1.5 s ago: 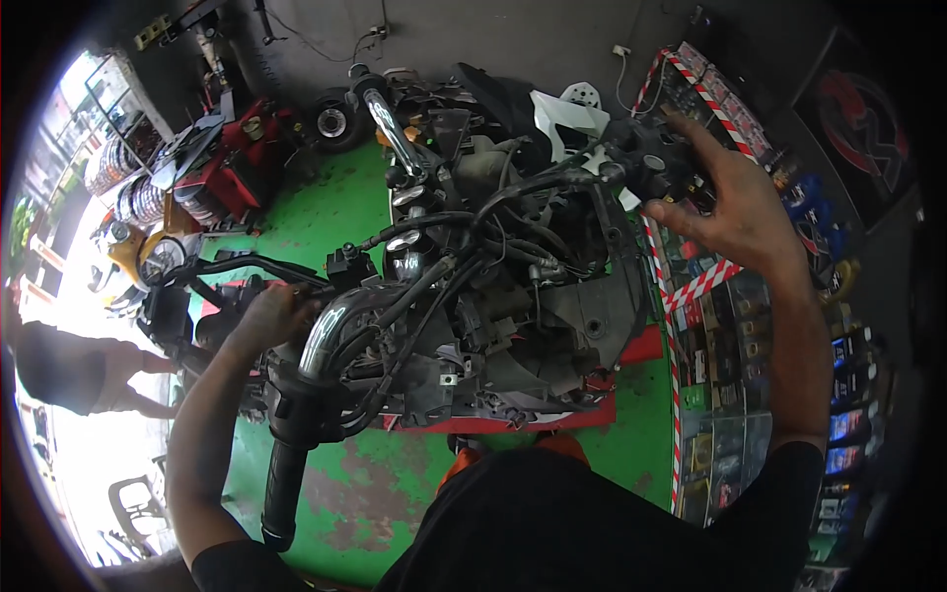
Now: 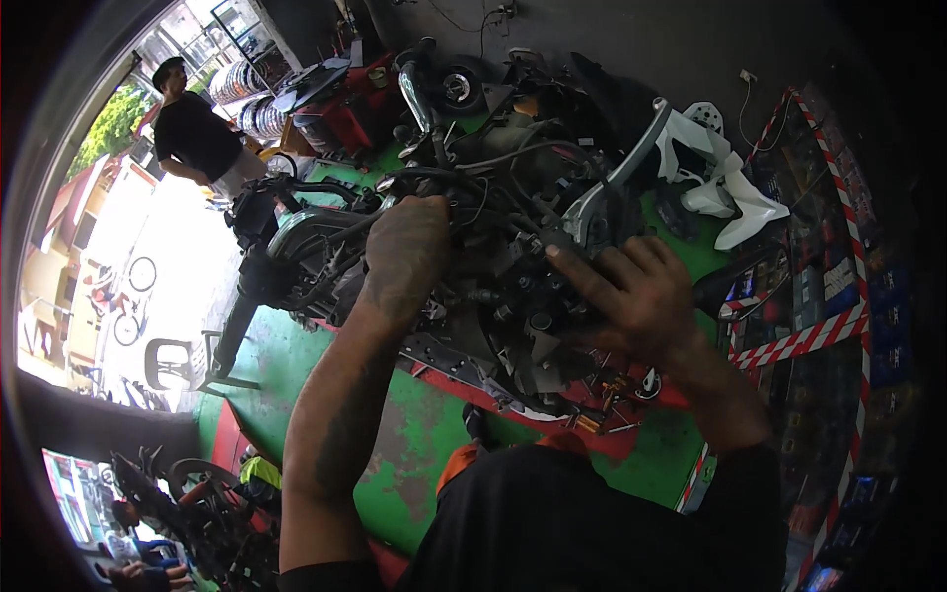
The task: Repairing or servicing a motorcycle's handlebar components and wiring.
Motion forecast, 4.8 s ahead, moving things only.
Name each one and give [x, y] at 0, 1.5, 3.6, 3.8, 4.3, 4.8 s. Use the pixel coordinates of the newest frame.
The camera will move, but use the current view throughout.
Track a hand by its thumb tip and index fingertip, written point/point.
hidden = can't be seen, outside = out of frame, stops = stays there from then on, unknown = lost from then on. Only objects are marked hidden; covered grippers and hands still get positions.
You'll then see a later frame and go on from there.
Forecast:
black brake master cylinder with silver lever: [545, 289] [652, 264] [689, 269] [695, 249] [611, 276] [706, 275]
left hand: [438, 229]/[433, 225] [277, 303]/[275, 286] [490, 209]/[485, 189] [474, 229]/[466, 211] [435, 259]/[436, 255] [561, 166]/[554, 156]
right hand: [559, 332]/[548, 249] [695, 250]/[702, 212] [669, 293]/[692, 263] [673, 294]/[726, 231] [617, 313]/[652, 243] [682, 302]/[714, 273]

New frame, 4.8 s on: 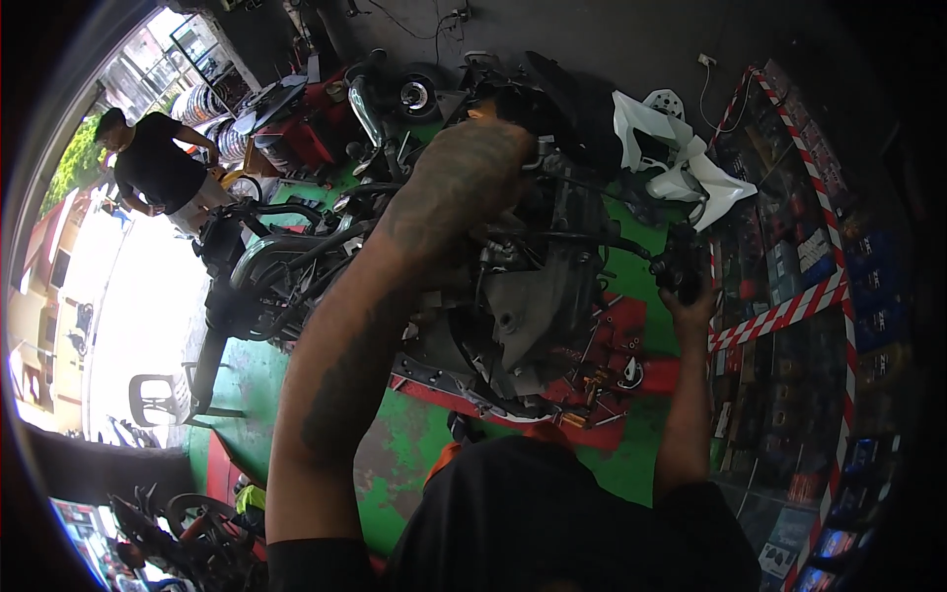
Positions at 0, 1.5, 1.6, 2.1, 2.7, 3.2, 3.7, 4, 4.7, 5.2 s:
brake master cylinder with gold bolts, lever and mirror: hidden [351, 231] [348, 233] [281, 192] [295, 114] [273, 188] [257, 194] [269, 157] [324, 156] [395, 28]
small chrome socket: hidden hidden hidden [227, 214] [227, 135] hidden hidden hidden hidden [306, 17]
left hand: [521, 169]/[513, 160] [355, 270]/[359, 247] [351, 268]/[354, 248] [249, 212]/[244, 198] [242, 133]/[241, 119] [207, 182]/[222, 144] [191, 184]/[222, 148] [207, 134]/[246, 108] [259, 113]/[308, 88] [357, 6]/outside
right hand: [657, 293]/[687, 261] [460, 246]/[449, 204] [460, 247]/[449, 206] [454, 270]/[443, 227] [443, 297]/[430, 252] [452, 258]/[469, 225] [434, 262]/[441, 224] [438, 275]/[432, 229] [438, 289]/[426, 256] [417, 283]/[465, 222]

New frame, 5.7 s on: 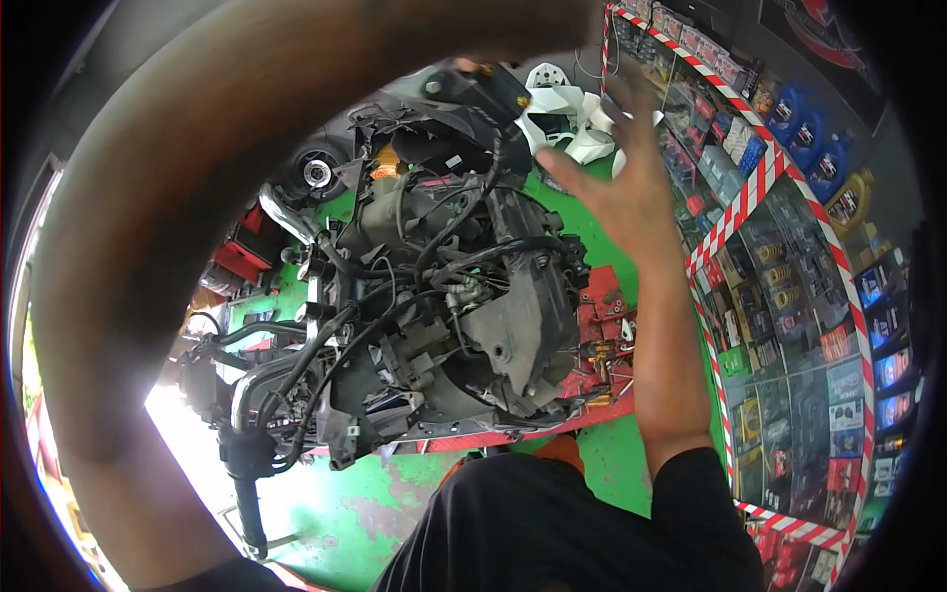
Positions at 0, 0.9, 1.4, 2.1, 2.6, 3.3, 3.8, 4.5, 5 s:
brake master cylinder with gold bolts, lever and mirror: [488, 89] [551, 170] [571, 219] hidden hidden hidden hidden hidden hidden
chrome motorcycle handlebar with black grips: [315, 289] [315, 289] [313, 287] [285, 300] [299, 295] [307, 292] [312, 290] [330, 285] [327, 284]
small chrome socket: hidden hidden hidden [237, 296] [262, 388] [296, 411] hidden hidden hidden
left hand: [505, 26]/[495, 16] [484, 363]/[501, 330] [238, 461]/[234, 447] [262, 314]/[253, 299] [273, 416]/[278, 363] [280, 412]/[305, 387] [201, 410]/[192, 368] [356, 357]/[325, 269] [363, 346]/[332, 272]
right hand: [542, 146]/[601, 77] [573, 142]/[550, 147] [548, 223]/[542, 212] [399, 259]/[400, 238] [370, 210]/[374, 188] [398, 339]/[365, 343] [370, 319]/[360, 295] [388, 340]/[378, 238] [377, 343]/[372, 240]

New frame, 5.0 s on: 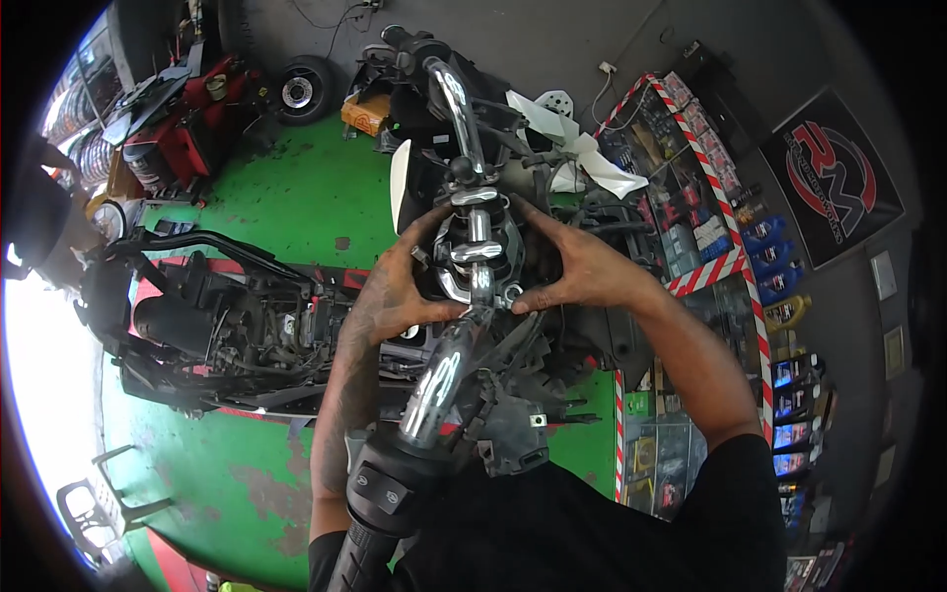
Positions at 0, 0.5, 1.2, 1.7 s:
chrome motorcycle handlebar with black grips: [479, 226] [475, 231] [491, 233] [439, 253]
left hand: [469, 313]/[444, 209] [446, 324]/[418, 233] [341, 471]/[338, 468] [348, 477]/[349, 479]
right hand: [521, 318]/[519, 201] [536, 286]/[526, 213] [473, 260]/[454, 230] [459, 250]/[449, 221]

